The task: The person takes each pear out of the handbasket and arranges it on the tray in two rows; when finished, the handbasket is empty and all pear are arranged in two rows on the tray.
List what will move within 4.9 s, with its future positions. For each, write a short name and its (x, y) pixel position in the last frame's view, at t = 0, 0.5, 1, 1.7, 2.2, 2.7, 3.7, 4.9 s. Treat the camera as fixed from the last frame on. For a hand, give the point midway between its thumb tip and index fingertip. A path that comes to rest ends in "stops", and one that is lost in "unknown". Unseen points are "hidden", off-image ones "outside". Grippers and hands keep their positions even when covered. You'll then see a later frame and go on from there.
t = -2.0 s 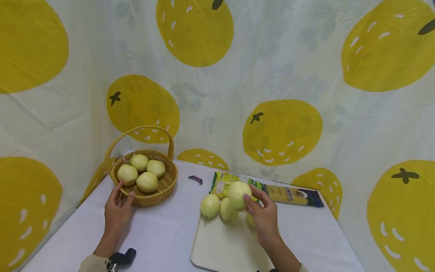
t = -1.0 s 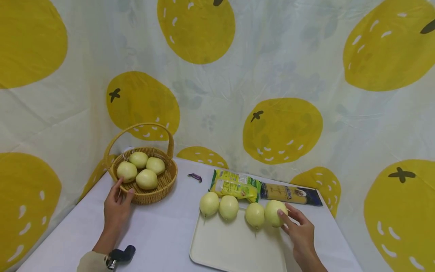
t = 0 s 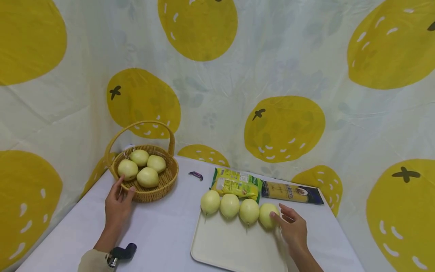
right hand: (281, 209) (281, 195) (254, 186) (209, 177) (186, 170) (169, 164) (144, 161) (145, 177)

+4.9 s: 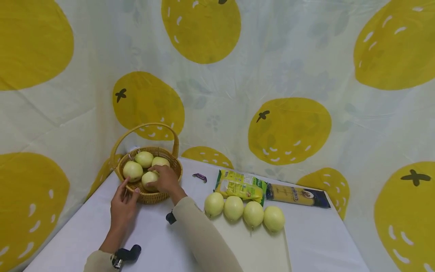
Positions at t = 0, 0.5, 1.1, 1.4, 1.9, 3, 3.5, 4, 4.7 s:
pale yellow pear: (150, 181) (149, 176) (153, 175) (156, 176) (166, 187) (200, 221) (206, 233) (207, 234) (209, 231)
right hand: (150, 178) (149, 173) (157, 169) (162, 171) (172, 181) (206, 215) (211, 227) (214, 228) (216, 213)

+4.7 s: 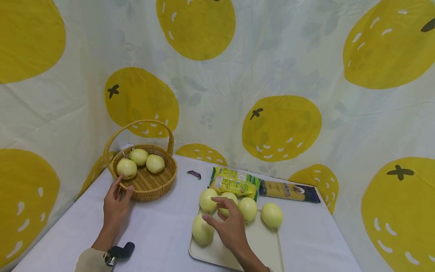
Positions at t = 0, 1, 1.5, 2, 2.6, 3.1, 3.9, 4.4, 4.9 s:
pale yellow pear: (155, 164) (155, 164) (155, 164) (155, 164) (155, 163) (155, 164) (152, 169) (149, 173) (146, 180)
right hand: (211, 208) (163, 182) (153, 171) (152, 165) (152, 162) (152, 163) (152, 168) (149, 172) (144, 178)

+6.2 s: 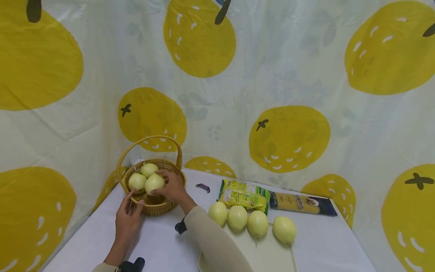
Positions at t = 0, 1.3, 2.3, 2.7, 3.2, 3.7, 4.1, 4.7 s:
pale yellow pear: (155, 184) (186, 196) (226, 218) (238, 228) (239, 240) (233, 240) stops
right hand: (156, 183) (191, 192) (232, 214) (244, 225) (243, 237) (236, 239) (237, 239) (239, 241)

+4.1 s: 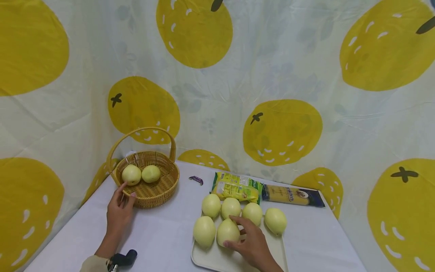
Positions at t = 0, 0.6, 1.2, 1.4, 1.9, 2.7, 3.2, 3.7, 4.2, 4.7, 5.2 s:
right hand: (230, 232) (232, 233) (234, 232) (236, 224) (220, 203) (175, 185) (160, 174) (156, 168) (154, 163) (152, 168) (155, 170)

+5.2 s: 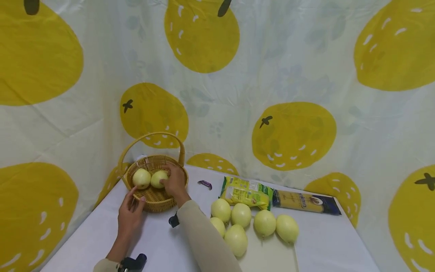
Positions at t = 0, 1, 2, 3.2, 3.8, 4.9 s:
pale yellow pear: (160, 179) (157, 186) (156, 173) (174, 170) (196, 185) (242, 216)
right hand: (164, 174) (159, 184) (157, 171) (177, 167) (200, 182) (248, 213)

